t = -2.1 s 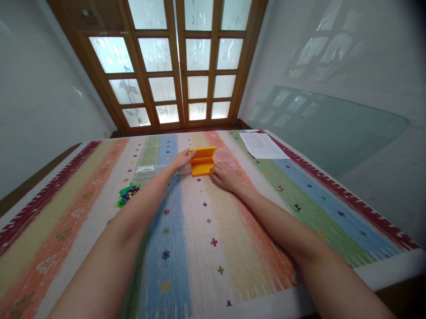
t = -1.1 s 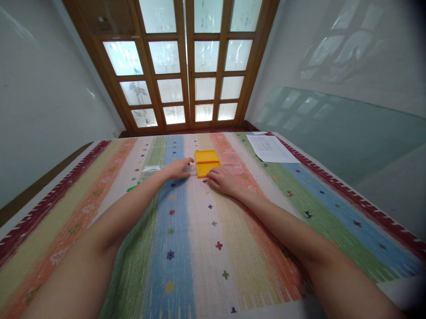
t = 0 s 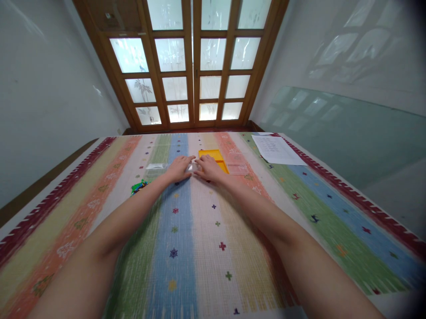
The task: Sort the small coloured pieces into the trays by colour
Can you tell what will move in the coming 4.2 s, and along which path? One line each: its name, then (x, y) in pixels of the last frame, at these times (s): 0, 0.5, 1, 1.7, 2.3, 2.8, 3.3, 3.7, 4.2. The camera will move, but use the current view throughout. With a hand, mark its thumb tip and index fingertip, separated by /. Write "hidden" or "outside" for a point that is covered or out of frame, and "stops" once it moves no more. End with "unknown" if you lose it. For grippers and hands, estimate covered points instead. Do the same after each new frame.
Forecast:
small clear plastic box: (193, 166) (196, 160) (197, 167) (200, 175) (198, 174) (195, 173) (194, 173) (191, 168) (191, 169)
left hand: (191, 173)/(195, 157) (194, 160)/(195, 151) (197, 164)/(199, 163) (200, 180)/(196, 162) (195, 177)/(193, 163) (195, 174)/(190, 163) (190, 172)/(187, 163) (177, 172)/(179, 164) (173, 175)/(175, 160)
right hand: (195, 172)/(195, 164) (200, 157)/(203, 164) (203, 171)/(199, 166) (208, 159)/(206, 159) (208, 161)/(206, 160) (199, 176)/(198, 175) (198, 175)/(199, 174) (197, 172)/(197, 172) (193, 172)/(192, 172)

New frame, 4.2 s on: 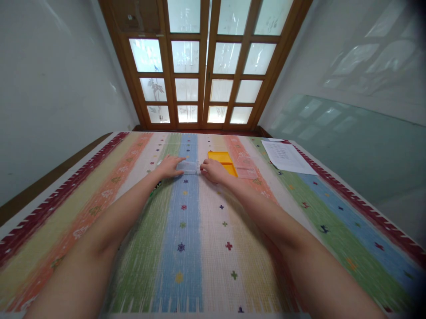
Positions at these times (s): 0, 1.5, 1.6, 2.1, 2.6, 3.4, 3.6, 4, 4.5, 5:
left hand: (183, 173)/(186, 159) (184, 166)/(184, 155) (184, 164)/(184, 154) (189, 163)/(187, 154) (190, 167)/(188, 150) (182, 173)/(183, 166) (182, 173)/(182, 166) (182, 172)/(182, 164) (181, 172)/(182, 171) (177, 172)/(182, 164)
right hand: (202, 172)/(202, 172) (204, 165)/(203, 166) (203, 163)/(202, 162) (194, 162)/(192, 159) (197, 155)/(198, 157) (191, 152)/(193, 155) (191, 153)/(192, 155) (191, 157)/(191, 156) (194, 155)/(194, 152) (191, 154)/(190, 150)

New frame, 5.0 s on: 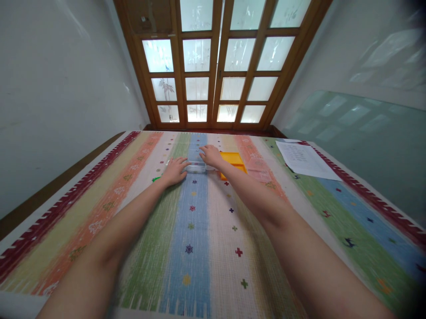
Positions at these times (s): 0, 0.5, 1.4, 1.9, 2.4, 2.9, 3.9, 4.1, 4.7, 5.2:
small clear plastic box: (211, 169) (211, 169) (211, 169) (211, 169) (211, 169) (216, 167) (220, 168) stops
clear plastic box with white label: (168, 163) (179, 165) stops
left hand: (186, 172)/(191, 164) (171, 165)/(175, 158) (176, 156)/(173, 157) (184, 158)/(188, 158) (200, 167)/(203, 166) (209, 178)/(214, 173) (204, 182)/(207, 172) (204, 183)/(207, 173) (197, 176)/(199, 169) (167, 173)/(166, 169)
right hand: (200, 154)/(200, 150) (188, 164)/(186, 163) (181, 178)/(180, 176) (182, 180)/(181, 178) (218, 160)/(216, 159) (214, 159)/(211, 154) (204, 155)/(203, 154) (204, 152)/(203, 154) (203, 155)/(201, 151) (224, 180)/(222, 180)

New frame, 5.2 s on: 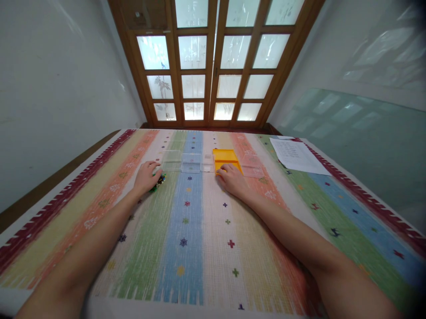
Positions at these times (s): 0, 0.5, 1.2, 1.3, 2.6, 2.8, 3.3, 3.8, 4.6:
clear hinged plastic box: (192, 163) (192, 163) (193, 161) (193, 160) (196, 156) stops
clear plastic box with white label: (172, 160) (172, 160) (173, 158) (174, 157) (179, 154) stops
pile of small coloured pieces: (158, 181) (158, 181) (158, 181) (158, 181) (158, 181) (158, 181) (158, 181) (158, 181) (190, 178)
left hand: (162, 170)/(162, 165) (166, 174)/(166, 168) (194, 171)/(193, 168) (195, 169)/(194, 167) (200, 165)/(200, 163) (200, 165)/(200, 162) (199, 164)/(198, 163) (181, 166)/(182, 162) (193, 177)/(195, 175)
right hand: (218, 175)/(217, 175) (226, 171)/(224, 168) (230, 170)/(233, 168) (231, 169)/(234, 168) (236, 168)/(240, 168) (237, 168)/(240, 168) (235, 169)/(239, 169) (238, 166)/(239, 166) (240, 164)/(239, 165)

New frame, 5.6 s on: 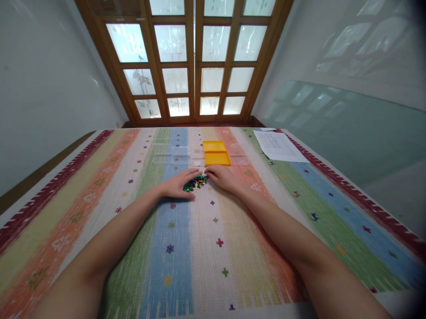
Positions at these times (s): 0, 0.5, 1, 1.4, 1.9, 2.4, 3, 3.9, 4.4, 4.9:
left hand: (193, 196)/(200, 173) (199, 188)/(201, 174) (193, 171)/(194, 172) (191, 173)/(191, 175) (193, 176)/(193, 175) (192, 176)/(192, 176) (165, 160)/(167, 157) (164, 162)/(167, 162) (176, 164)/(179, 164) (192, 177)/(195, 176)

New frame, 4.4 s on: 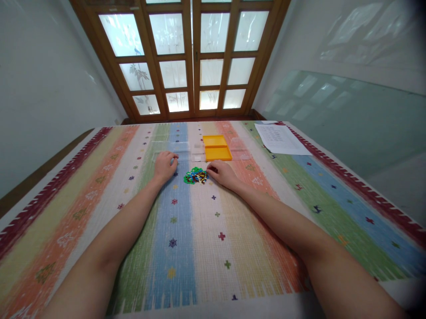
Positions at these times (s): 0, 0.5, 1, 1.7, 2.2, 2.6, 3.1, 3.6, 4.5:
left hand: (176, 160)/(179, 160) (193, 172)/(196, 171) (197, 177)/(197, 175) (199, 179)/(202, 179) (193, 169)/(193, 170) (193, 171)/(194, 170) (188, 167)/(193, 167) (187, 168)/(192, 168) (185, 169)/(190, 170)

